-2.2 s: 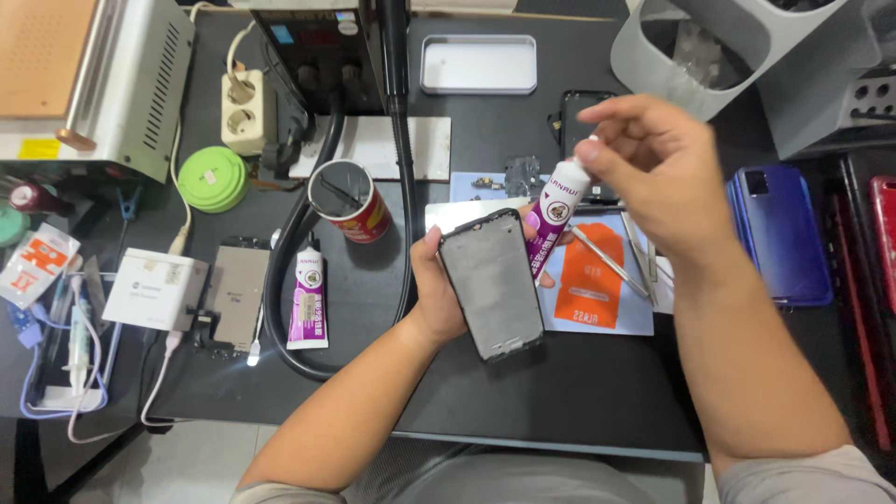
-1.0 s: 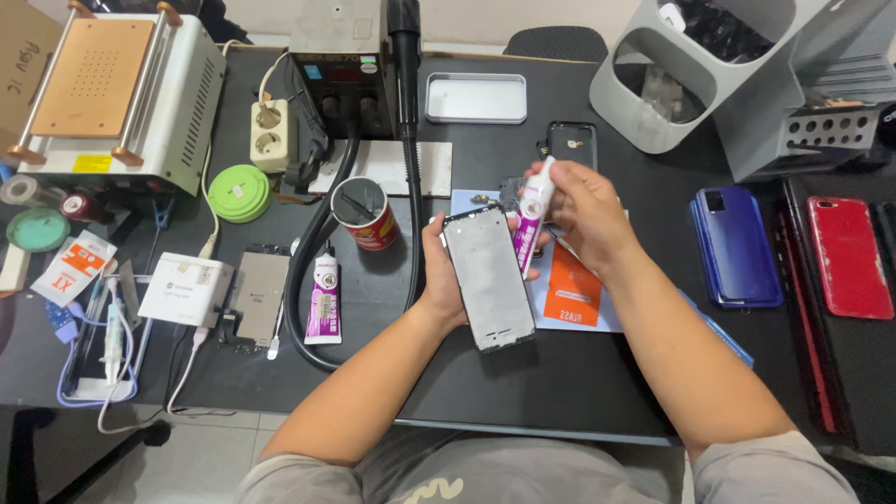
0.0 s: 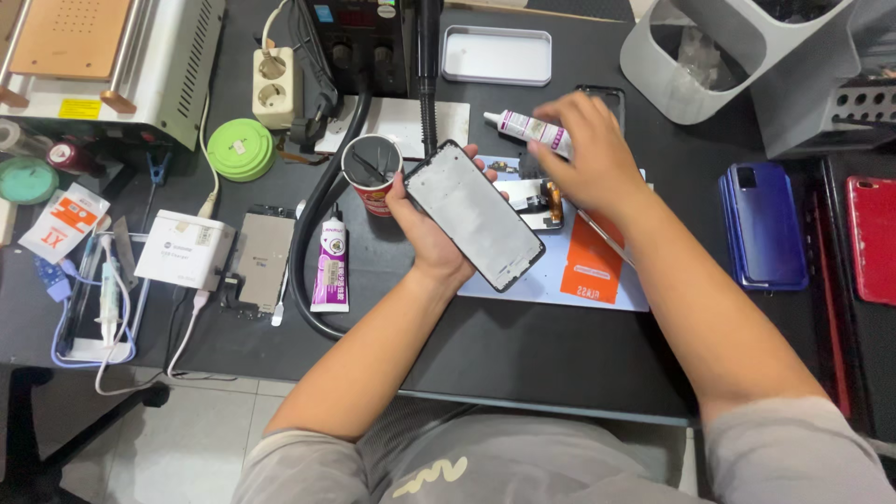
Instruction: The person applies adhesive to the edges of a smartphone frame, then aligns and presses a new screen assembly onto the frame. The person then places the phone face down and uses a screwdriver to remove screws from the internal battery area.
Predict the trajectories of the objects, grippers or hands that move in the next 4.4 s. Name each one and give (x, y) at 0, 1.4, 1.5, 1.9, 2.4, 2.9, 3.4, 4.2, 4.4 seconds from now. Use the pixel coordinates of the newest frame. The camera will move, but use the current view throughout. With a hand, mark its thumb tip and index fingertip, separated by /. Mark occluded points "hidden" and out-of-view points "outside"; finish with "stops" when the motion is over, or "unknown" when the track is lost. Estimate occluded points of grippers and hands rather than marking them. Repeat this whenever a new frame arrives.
smartphone frame: (473, 216) (467, 205) (468, 206) (465, 204) (473, 210) (469, 208) (471, 208) (438, 197) (434, 195)
replacement screen assembly: (525, 202) (629, 149) (630, 149) (624, 153) (649, 148) (645, 154) (617, 142) (528, 212) (528, 216)
left hand: (395, 171)/(473, 146) (398, 167)/(474, 140) (398, 167)/(474, 141) (399, 166)/(472, 140) (413, 168)/(483, 147) (409, 168)/(478, 147) (417, 171)/(477, 147) (386, 187)/(424, 145) (383, 186)/(420, 144)
right hand: (530, 159)/(535, 123) (604, 220)/(616, 135) (603, 217)/(616, 138) (619, 192)/(610, 148) (640, 188)/(634, 142) (629, 210)/(629, 142) (615, 194)/(619, 153) (532, 265)/(566, 186) (532, 268)/(566, 185)

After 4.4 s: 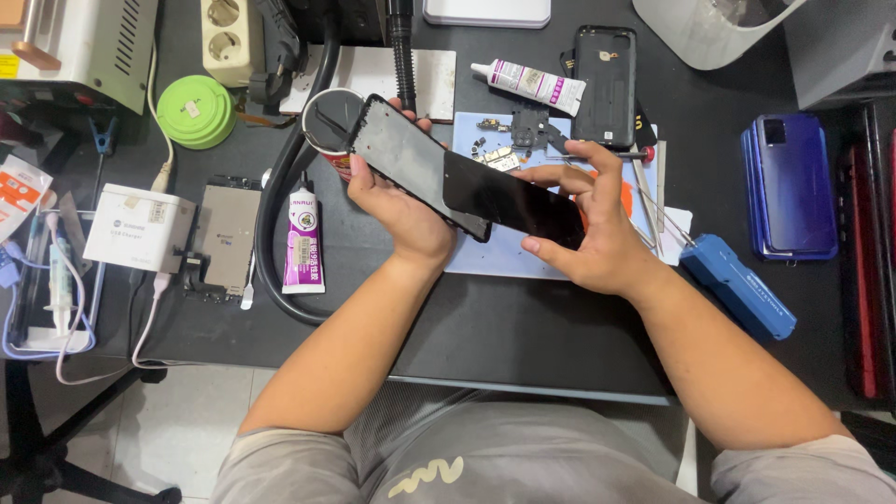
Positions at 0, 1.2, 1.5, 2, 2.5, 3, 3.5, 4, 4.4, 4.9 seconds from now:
smartphone frame: (412, 162) (430, 170) (429, 171) (426, 172) (433, 175) (438, 183) (435, 183) (447, 184) (450, 184) (462, 183)
replacement screen assembly: (514, 199) (584, 139) (582, 144) (589, 144) (561, 142) (515, 174) (512, 172) (501, 176) (509, 170) (527, 153)
left hand: (350, 155)/(392, 101) (365, 155)/(406, 102) (363, 154)/(405, 102) (360, 157)/(402, 103) (370, 149)/(416, 101) (374, 174)/(403, 123) (369, 180)/(393, 124) (378, 172)/(415, 123) (382, 174)/(417, 124) (404, 165)/(440, 122)
right hand: (527, 243)/(566, 146) (586, 172)/(611, 123) (585, 166)/(582, 143) (565, 175)/(585, 165) (561, 188)/(552, 171) (531, 208)/(518, 192) (532, 211)/(519, 193) (529, 222)/(511, 192) (534, 199)/(545, 179) (556, 202)/(551, 169)

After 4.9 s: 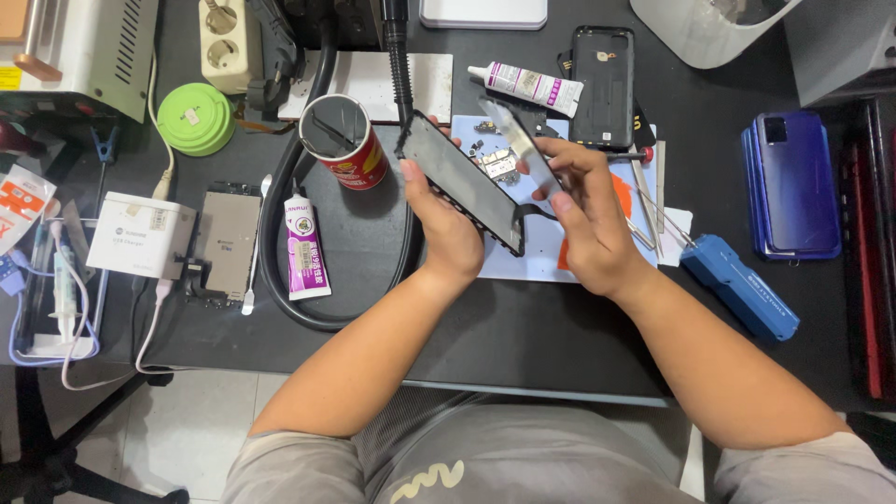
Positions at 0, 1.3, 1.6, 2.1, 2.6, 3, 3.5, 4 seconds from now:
smartphone frame: (461, 182) (488, 184) (495, 185) (493, 184) (493, 189) (492, 189) (489, 195) (485, 198)
replacement screen assembly: (525, 151) (526, 149) (523, 153) (508, 159) (499, 170) (496, 176) (493, 187) (489, 192)
left hand: (402, 165)/(439, 121) (442, 170)/(464, 130) (456, 169)/(474, 134) (448, 168)/(468, 129) (458, 173)/(473, 131) (460, 174)/(475, 129) (458, 178)/(488, 137) (425, 153)/(467, 131)
right hand: (556, 200)/(550, 167) (535, 213)/(548, 158) (532, 211)/(544, 156) (525, 226)/(537, 162) (521, 234)/(515, 192) (520, 238)/(510, 194) (511, 248)/(502, 201) (508, 265)/(508, 215)

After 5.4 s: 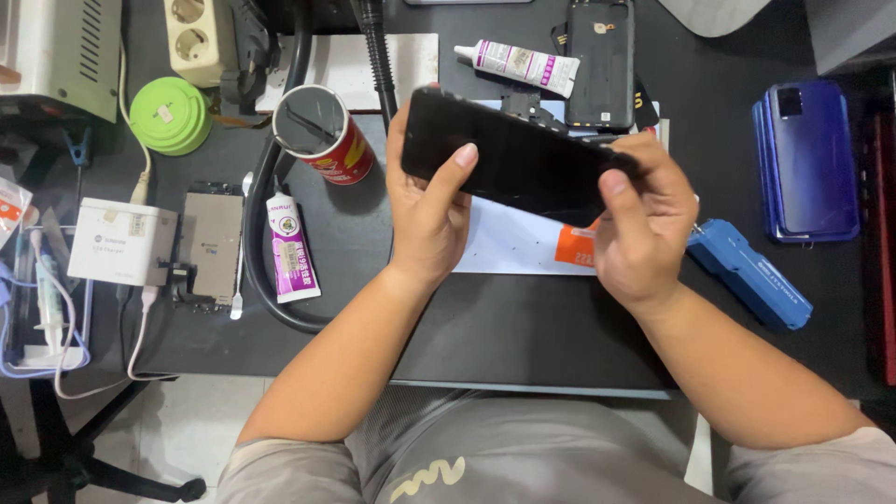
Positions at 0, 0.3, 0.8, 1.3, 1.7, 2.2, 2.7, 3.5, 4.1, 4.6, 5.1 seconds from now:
smartphone frame: (521, 157) (559, 165) (564, 168) (565, 180) (562, 175) (566, 169) (572, 168) (571, 154) (545, 131) (524, 117) (541, 130)
replacement screen assembly: (521, 157) (559, 172) (563, 177) (565, 186) (562, 177) (566, 169) (572, 168) (571, 154) (545, 131) (524, 117) (541, 130)
left hand: (467, 156)/(432, 92) (495, 164)/(482, 134) (497, 174)/(481, 137) (499, 172)/(494, 152) (503, 157)/(501, 133) (467, 144)/(516, 111) (468, 146)/(516, 115) (494, 176)/(501, 124) (446, 144)/(462, 101) (437, 140)/(455, 100) (467, 153)/(473, 110)
right hand: (606, 178)/(602, 173) (659, 169)/(635, 155) (667, 164)/(633, 158) (654, 162)/(630, 163) (652, 143)/(626, 158) (662, 127)/(630, 127) (669, 132)/(635, 133) (664, 123)/(621, 118) (649, 130)/(627, 115) (600, 159)/(602, 157) (568, 171)/(586, 135)

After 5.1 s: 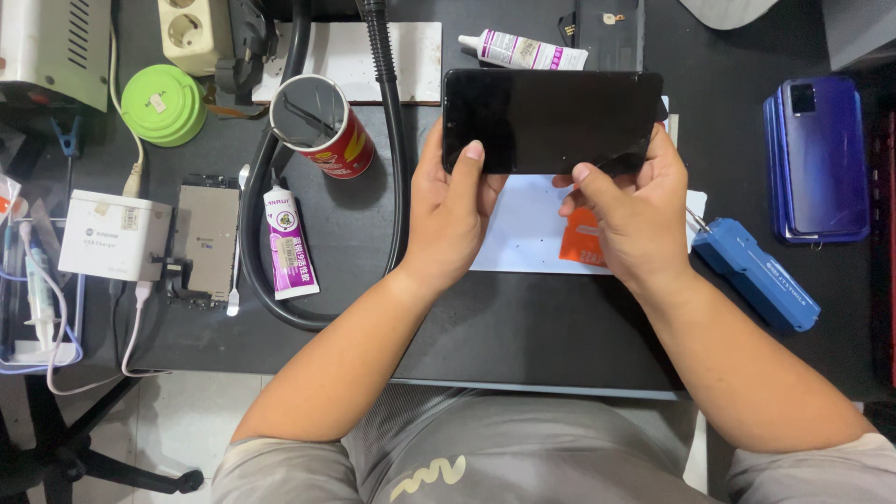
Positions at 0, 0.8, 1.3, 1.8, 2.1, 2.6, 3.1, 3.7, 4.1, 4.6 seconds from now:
smartphone frame: (552, 123) (534, 110) (577, 153) (585, 167) (659, 90) (703, 81) (647, 115) (632, 97) (631, 97) (609, 120)
replacement screen assembly: (552, 123) (534, 110) (577, 153) (585, 167) (648, 90) (687, 85) (637, 115) (624, 101) (623, 101) (609, 120)
silver phone motherboard: hidden hidden hidden hidden (507, 144) (500, 116) (503, 138) (468, 144) stops
orange wipe packet: (582, 238) (582, 238) (582, 238) (582, 238) (582, 238) (582, 238) (582, 238) (597, 195) (583, 175) (571, 184)
left hand: (475, 146)/(481, 102) (453, 134)/(472, 105) (499, 162)/(512, 106) (484, 160)/(510, 87) (509, 167)/(494, 175) (511, 145)/(497, 147) (503, 192)/(515, 167) (550, 240)/(522, 159) (554, 253)/(551, 210) (530, 211)/(545, 189)
right hand: (579, 166)/(598, 129) (549, 198)/(603, 120) (726, 101)/(552, 138) (691, 180)/(567, 182) (684, 167)/(620, 129) (682, 144)/(668, 70) (620, 175)/(652, 56) (606, 178)/(651, 56) (608, 182)/(653, 61) (611, 216)/(644, 81)

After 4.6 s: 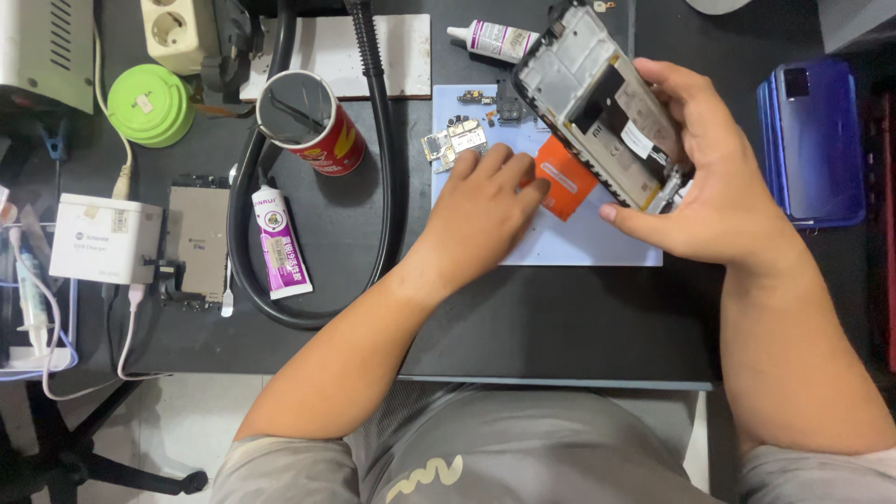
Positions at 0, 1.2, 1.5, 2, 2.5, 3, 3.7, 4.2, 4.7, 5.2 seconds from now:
smartphone frame: (602, 112) (565, 226) (552, 200) (520, 227) (505, 219) (512, 219) (513, 220) (507, 224) (508, 230) (519, 227)
replacement screen assembly: (602, 112) (565, 226) (552, 200) (520, 227) (505, 219) (512, 219) (513, 220) (507, 224) (508, 230) (519, 227)
orange wipe packet: (563, 179) (554, 158) stops
small dark circuit board: (475, 98) (475, 98) (475, 98) (475, 98) (475, 98) (475, 98) (475, 98) (475, 98) (487, 84) (613, 146)
left hand: (523, 206)/(538, 183) (454, 147)/(458, 119) (447, 145)/(463, 103) (520, 261)/(541, 167) (502, 258)/(516, 178) (508, 261)/(521, 180) (504, 251)/(512, 185) (489, 257)/(498, 195) (489, 266)/(507, 196) (528, 270)/(552, 199)
right hand: (605, 210)/(637, 70) (610, 284)/(564, 181) (589, 269)/(554, 166) (570, 273)/(533, 185) (591, 191)/(601, 150) (581, 167)/(589, 144) (547, 257)/(547, 192) (515, 139)/(519, 108) (478, 71)/(486, 66) (617, 160)/(622, 107)

